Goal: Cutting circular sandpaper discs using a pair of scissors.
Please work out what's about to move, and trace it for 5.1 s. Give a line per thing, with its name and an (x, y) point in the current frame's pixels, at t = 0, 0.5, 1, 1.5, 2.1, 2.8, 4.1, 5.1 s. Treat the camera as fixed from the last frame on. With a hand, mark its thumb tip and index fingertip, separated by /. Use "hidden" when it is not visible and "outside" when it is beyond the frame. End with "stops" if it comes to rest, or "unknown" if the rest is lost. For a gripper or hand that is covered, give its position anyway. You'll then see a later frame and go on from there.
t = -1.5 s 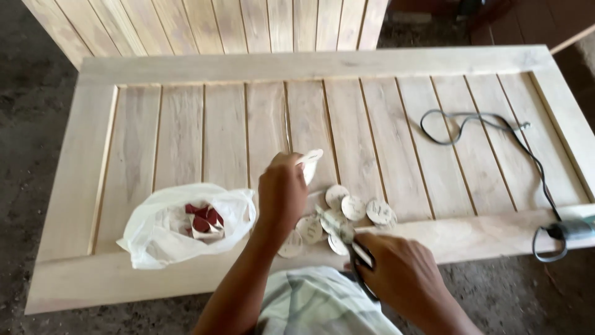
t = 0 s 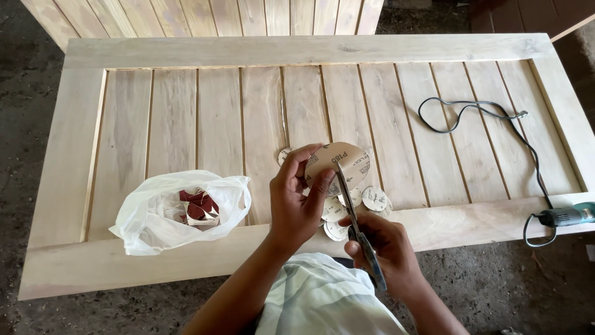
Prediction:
black-handled scissors: (356, 228) (357, 227) (375, 239) (371, 231) (363, 237) (374, 236) (376, 230) (369, 238)
round sandpaper disc, P180: (337, 168) (336, 170) (300, 153) (348, 171) (356, 171) (356, 177) (359, 174) (355, 179)
left hand: (331, 171)/(320, 148) (328, 168)/(321, 160) (308, 155)/(290, 144) (339, 169)/(338, 175) (342, 164)/(340, 184) (342, 164)/(345, 145) (349, 171)/(348, 177) (338, 161)/(335, 184)
right hand: (344, 243)/(342, 226) (342, 244)/(339, 215) (375, 272)/(358, 245) (388, 244)/(352, 241) (344, 244)/(347, 231) (358, 254)/(360, 236) (389, 242)/(350, 239) (359, 257)/(353, 242)

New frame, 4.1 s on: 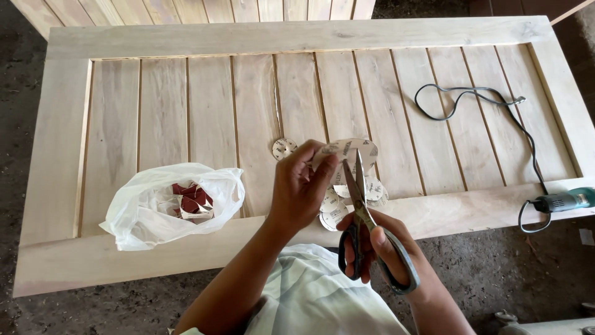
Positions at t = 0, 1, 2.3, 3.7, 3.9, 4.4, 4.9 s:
black-handled scissors: (363, 216) (356, 224) (370, 222) (389, 218) (374, 223) stops
round sandpaper disc, P180: (345, 160) (341, 165) (352, 163) (363, 165) stops
left hand: (334, 158)/(334, 164) (322, 147)/(320, 171) (326, 150)/(319, 167) (334, 158)/(324, 166) (335, 157)/(326, 163) (337, 154)/(325, 167) (335, 152)/(333, 168)
right hand: (375, 227)/(337, 226) (346, 244)/(341, 229) (353, 240)/(357, 224) (419, 249)/(367, 237) (385, 255)/(357, 233) (362, 249)/(362, 233) (363, 252)/(358, 229)

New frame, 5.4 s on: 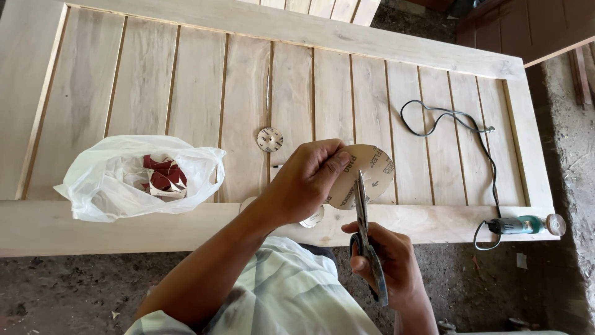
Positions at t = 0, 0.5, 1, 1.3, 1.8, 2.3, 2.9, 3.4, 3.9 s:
black-handled scissors: (363, 234) (365, 235) (381, 224) (368, 232) (361, 233) (370, 247) (411, 258) (410, 269) (397, 255)
round sandpaper disc, P180: (361, 176) (361, 175) (381, 172) (360, 175) (357, 176) (337, 156) (367, 156) (350, 192) (350, 192)
round sandpaper disc, P100: hidden hidden hidden hidden hidden (325, 188) (325, 188) (325, 188) (328, 176)
left hand: (348, 155)/(349, 174) (349, 154)/(348, 173) (359, 180)/(362, 179) (344, 160)/(334, 168) (343, 156)/(326, 172) (326, 135)/(319, 154) (369, 155)/(363, 147) (316, 193)/(305, 183) (326, 178)/(323, 170)
right hand: (353, 259)/(346, 231) (352, 254)/(347, 225) (390, 258)/(352, 226) (374, 258)/(347, 235) (350, 253)/(348, 236) (385, 280)/(350, 254) (422, 289)/(387, 260) (413, 282)/(391, 271) (381, 263)/(383, 251)

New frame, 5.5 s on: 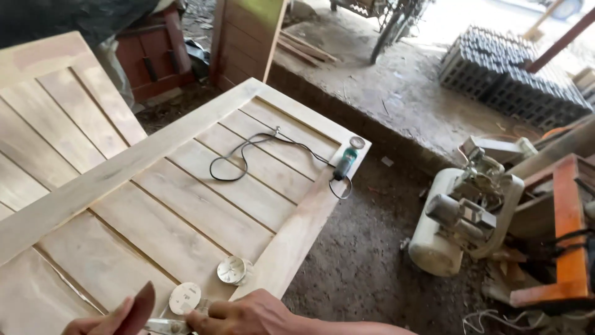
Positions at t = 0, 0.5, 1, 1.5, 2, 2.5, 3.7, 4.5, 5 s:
black-handled scissors: (177, 327) (186, 328) (196, 330) (206, 332) outside outside outside outside (171, 332)
round sandpaper disc, P100: (139, 310) (141, 301) (142, 293) (78, 306) (110, 308) (92, 318) (78, 310) (100, 299) (94, 307)

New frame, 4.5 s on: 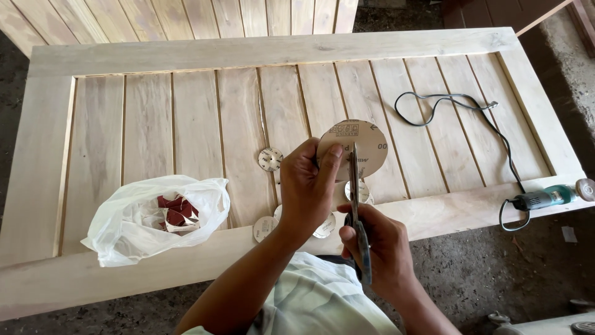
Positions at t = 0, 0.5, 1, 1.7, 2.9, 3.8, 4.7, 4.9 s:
black-handled scissors: (356, 216) (364, 213) (372, 233) (369, 233) (365, 221) (354, 223) (360, 223) (362, 224)
round sandpaper disc, P100: (352, 150) (354, 153) (342, 175) (344, 177) (336, 149) (341, 155) (337, 170) (339, 171)
left hand: (338, 147)/(340, 160) (336, 143)/(335, 158) (344, 150)/(346, 149) (336, 145)/(346, 148) (333, 165)/(323, 144) (331, 146)/(331, 153) (324, 144)/(312, 160) (325, 144)/(317, 161)
right hand: (340, 227)/(338, 213) (362, 236)/(346, 212) (359, 251)/(354, 228) (356, 253)/(352, 223) (388, 251)/(343, 232) (337, 232)/(341, 214) (352, 244)/(343, 215) (356, 246)/(346, 217)

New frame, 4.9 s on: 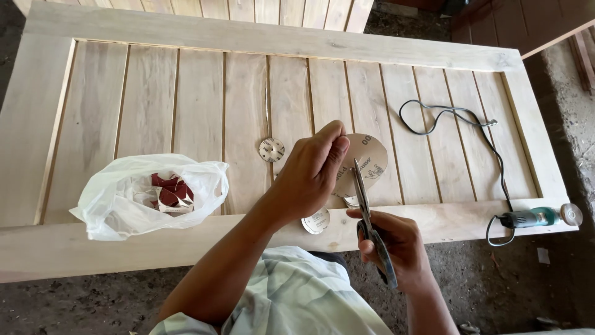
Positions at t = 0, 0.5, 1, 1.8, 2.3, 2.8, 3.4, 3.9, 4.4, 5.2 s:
black-handled scissors: (366, 221) (381, 216) (375, 223) (376, 227) (376, 223) (382, 217) (385, 214) (384, 216) (382, 216) (374, 219)
round sandpaper disc, P100: (356, 165) (377, 157) (361, 162) (373, 163) (370, 163) (382, 182) (385, 180) (384, 180) (382, 179) (369, 176)
left hand: (346, 136)/(334, 152) (359, 156)/(354, 165) (339, 143)/(338, 156) (349, 143)/(352, 160) (356, 145)/(354, 159) (376, 181)/(367, 180) (377, 174)/(371, 178) (379, 175)/(366, 178) (373, 176)/(367, 181) (361, 166)/(357, 171)
right hand: (361, 242)/(350, 213) (373, 243)/(358, 213) (362, 241)/(356, 218) (371, 250)/(356, 219) (366, 242)/(360, 216) (388, 253)/(373, 210) (386, 250)/(362, 207) (383, 253)/(363, 221) (377, 247)/(358, 217) (383, 251)/(350, 214)

